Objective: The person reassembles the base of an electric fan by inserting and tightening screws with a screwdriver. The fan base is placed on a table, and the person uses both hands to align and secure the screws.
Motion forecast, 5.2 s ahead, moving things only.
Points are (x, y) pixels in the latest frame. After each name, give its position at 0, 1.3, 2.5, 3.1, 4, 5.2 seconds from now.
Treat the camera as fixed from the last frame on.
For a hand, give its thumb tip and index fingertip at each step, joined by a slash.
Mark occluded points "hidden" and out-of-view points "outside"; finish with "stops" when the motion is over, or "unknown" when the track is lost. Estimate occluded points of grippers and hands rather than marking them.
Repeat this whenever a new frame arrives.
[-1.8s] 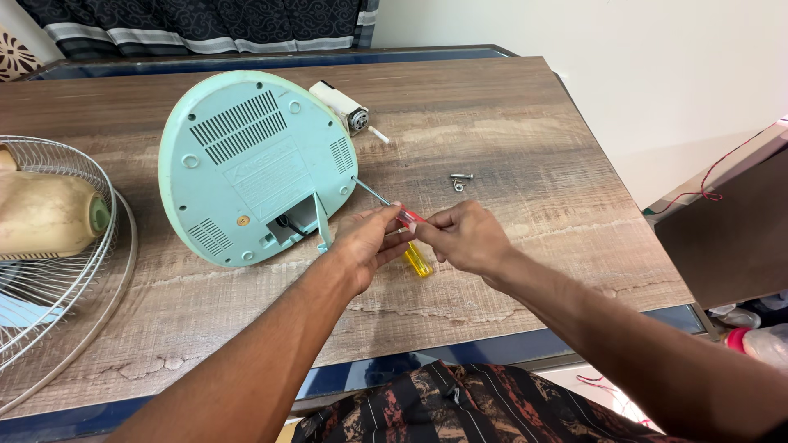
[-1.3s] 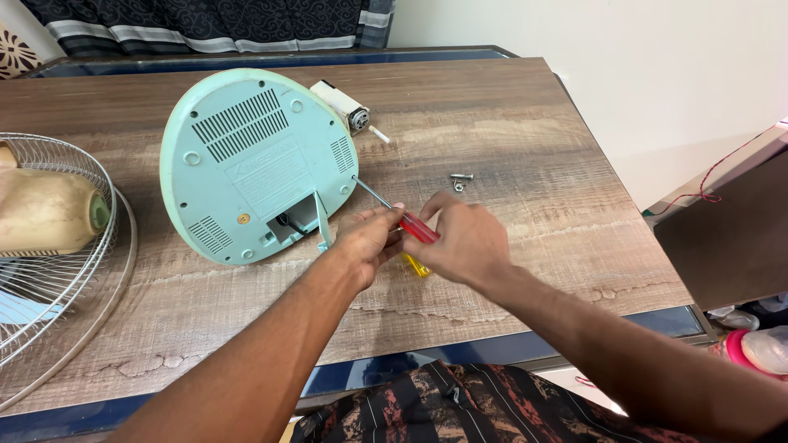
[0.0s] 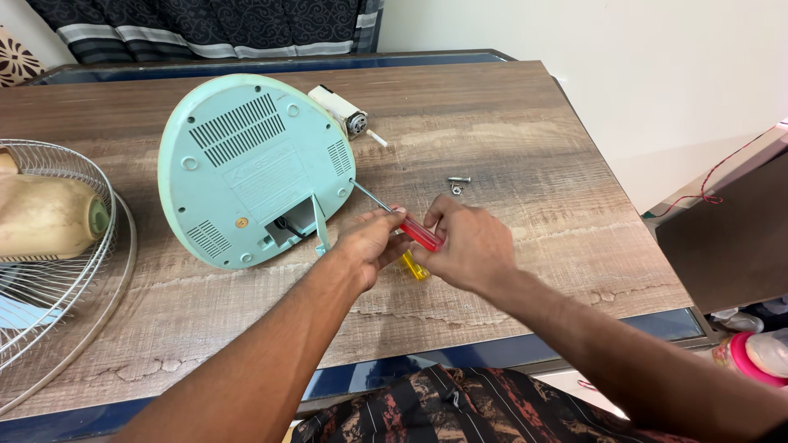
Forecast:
right hand: (423, 254)/(439, 233) (427, 237)/(432, 242) (440, 222)/(412, 257) (430, 247)/(440, 227) (446, 219)/(414, 259) (434, 202)/(424, 235)

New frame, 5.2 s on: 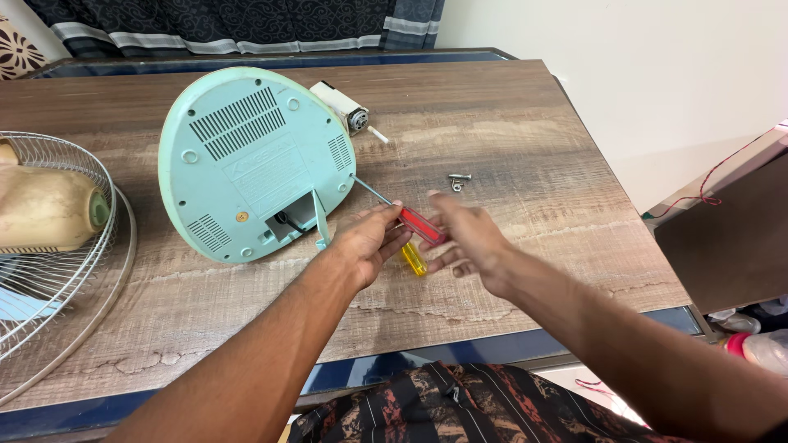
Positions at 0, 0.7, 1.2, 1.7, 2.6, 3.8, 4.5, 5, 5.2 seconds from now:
right hand: (435, 199)/(424, 232) (433, 238)/(442, 216) (433, 202)/(445, 210) (424, 234)/(425, 245) (453, 207)/(427, 254) (437, 225)/(428, 253) (432, 233)/(437, 255) stops

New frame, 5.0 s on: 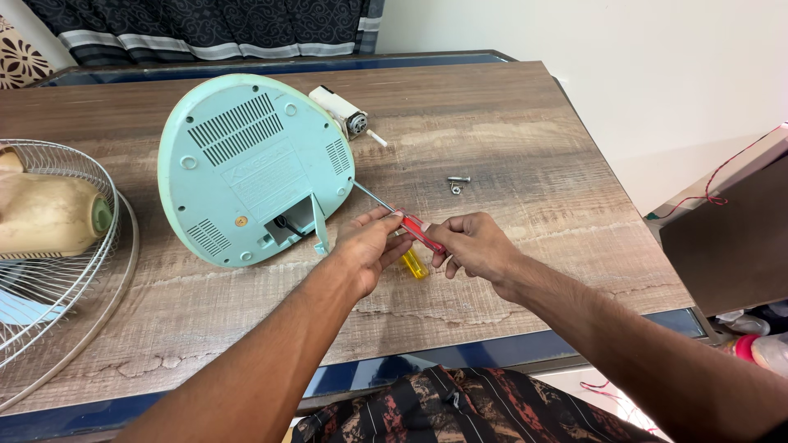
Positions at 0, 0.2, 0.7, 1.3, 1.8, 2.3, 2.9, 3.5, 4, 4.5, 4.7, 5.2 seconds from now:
left hand: (400, 216)/(398, 213) (399, 216)/(396, 213) (398, 215)/(395, 212) (397, 216)/(396, 213) (396, 210)/(398, 210) (401, 209)/(401, 211) (395, 203)/(395, 207) (401, 211)/(399, 211) (409, 227)/(404, 213) (402, 221)/(389, 213) (396, 218)/(384, 211) (391, 219)/(381, 211)
right hand: (429, 232)/(431, 252) (428, 231)/(431, 252) (428, 231)/(430, 251) (427, 230)/(430, 252) (430, 222)/(427, 243) (422, 243)/(437, 219) (421, 231)/(434, 219) (429, 244)/(433, 223) (429, 254)/(439, 241) (423, 253)/(425, 243) (420, 251)/(419, 242) (416, 252)/(417, 242)

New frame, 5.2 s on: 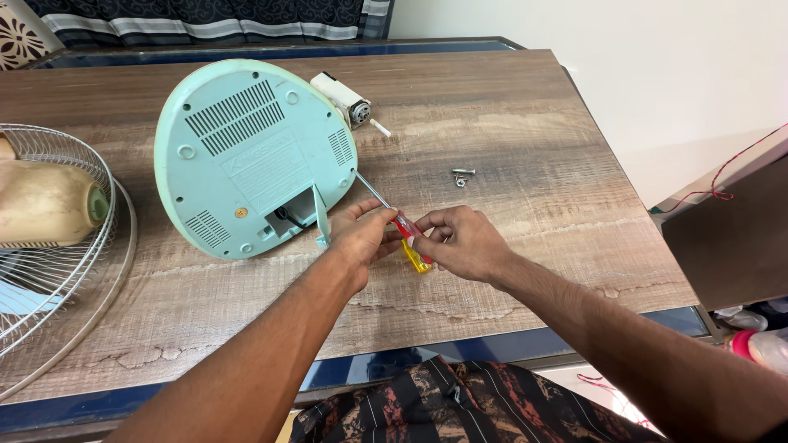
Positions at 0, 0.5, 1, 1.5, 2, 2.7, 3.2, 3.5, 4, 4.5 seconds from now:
red-handled screwdriver: (398, 218) (397, 217) (402, 205) (406, 195) (407, 189) (407, 177) (418, 195) (436, 219) (431, 224) (428, 223)
yellow-handled screwdriver: (414, 252) (414, 252) (414, 252) (414, 252) (414, 252) (414, 252) (414, 252) (414, 252) (414, 237) (393, 191)
left hand: (393, 212)/(382, 204) (391, 209)/(385, 203) (386, 195)/(382, 196) (388, 186)/(390, 191) (386, 182)/(396, 189) (382, 175)/(393, 180) (404, 190)/(405, 185) (401, 221)/(377, 214) (406, 230)/(391, 228) (382, 186)/(372, 183)
right hand: (419, 245)/(419, 236) (416, 241)/(417, 232) (429, 237)/(427, 215) (434, 219)/(421, 194) (421, 210)/(423, 192) (422, 203)/(415, 179) (431, 217)/(431, 206) (441, 238)/(445, 226) (432, 234)/(443, 218) (403, 209)/(404, 209)

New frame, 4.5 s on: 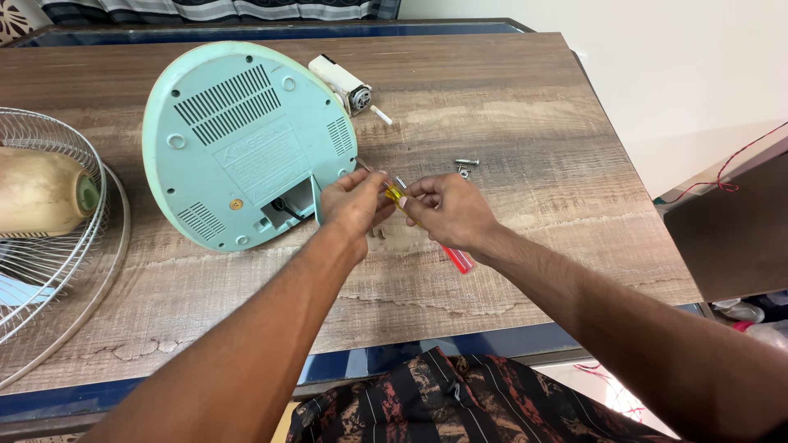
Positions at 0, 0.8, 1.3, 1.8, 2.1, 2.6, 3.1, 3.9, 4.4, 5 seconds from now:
red-handled screwdriver: (436, 231) (436, 231) (436, 231) (436, 231) (436, 231) (437, 226) (422, 210) (233, 268) hidden (289, 272)
yellow-handled screwdriver: (393, 192) (388, 191) (398, 197) (410, 219) (411, 225) (419, 232) (419, 250) stops
left hand: (382, 178)/(371, 175) (375, 179)/(362, 170) (383, 183)/(384, 177) (403, 216)/(386, 203) (404, 223)/(388, 206) (417, 212)/(410, 200) (414, 186)/(413, 184) (332, 193)/(342, 206) (174, 124)/(139, 103) (373, 195)/(359, 187)
right hand: (403, 203)/(404, 202) (403, 207)/(403, 197) (411, 220)/(415, 199) (422, 238)/(424, 226) (424, 241)/(424, 228) (436, 232)/(445, 228) (422, 209)/(426, 204) (354, 220)/(356, 219) (276, 203)/(284, 178) (378, 228)/(380, 214)

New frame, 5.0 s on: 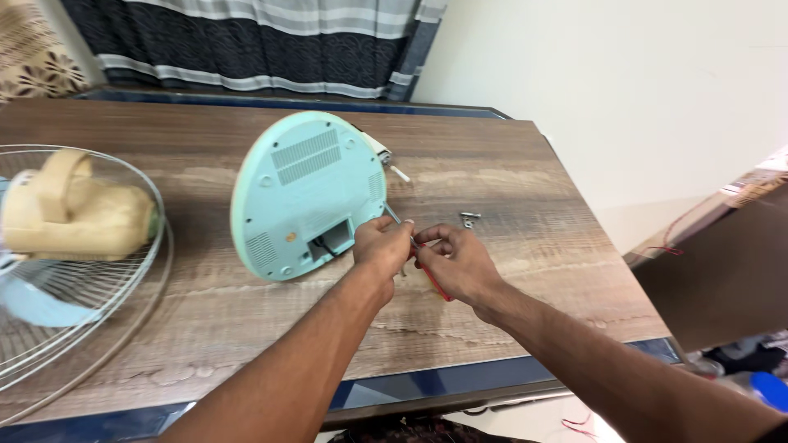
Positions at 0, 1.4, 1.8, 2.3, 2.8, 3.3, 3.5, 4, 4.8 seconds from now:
red-handled screwdriver: (416, 250) (426, 229) (426, 230) (426, 230) (429, 227) (431, 221) stops
left hand: (408, 226)/(391, 221) (394, 222)/(392, 211) (395, 221)/(392, 211) (395, 217)/(392, 210) (393, 217)/(391, 210) (396, 214)/(393, 210) stops
right hand: (418, 249)/(415, 240) (428, 256)/(426, 241) (429, 256)/(424, 239) (428, 252)/(425, 240) (434, 252)/(431, 233) (440, 252)/(435, 227) (437, 234)/(441, 229) (440, 240)/(440, 227) (441, 242)/(439, 231)

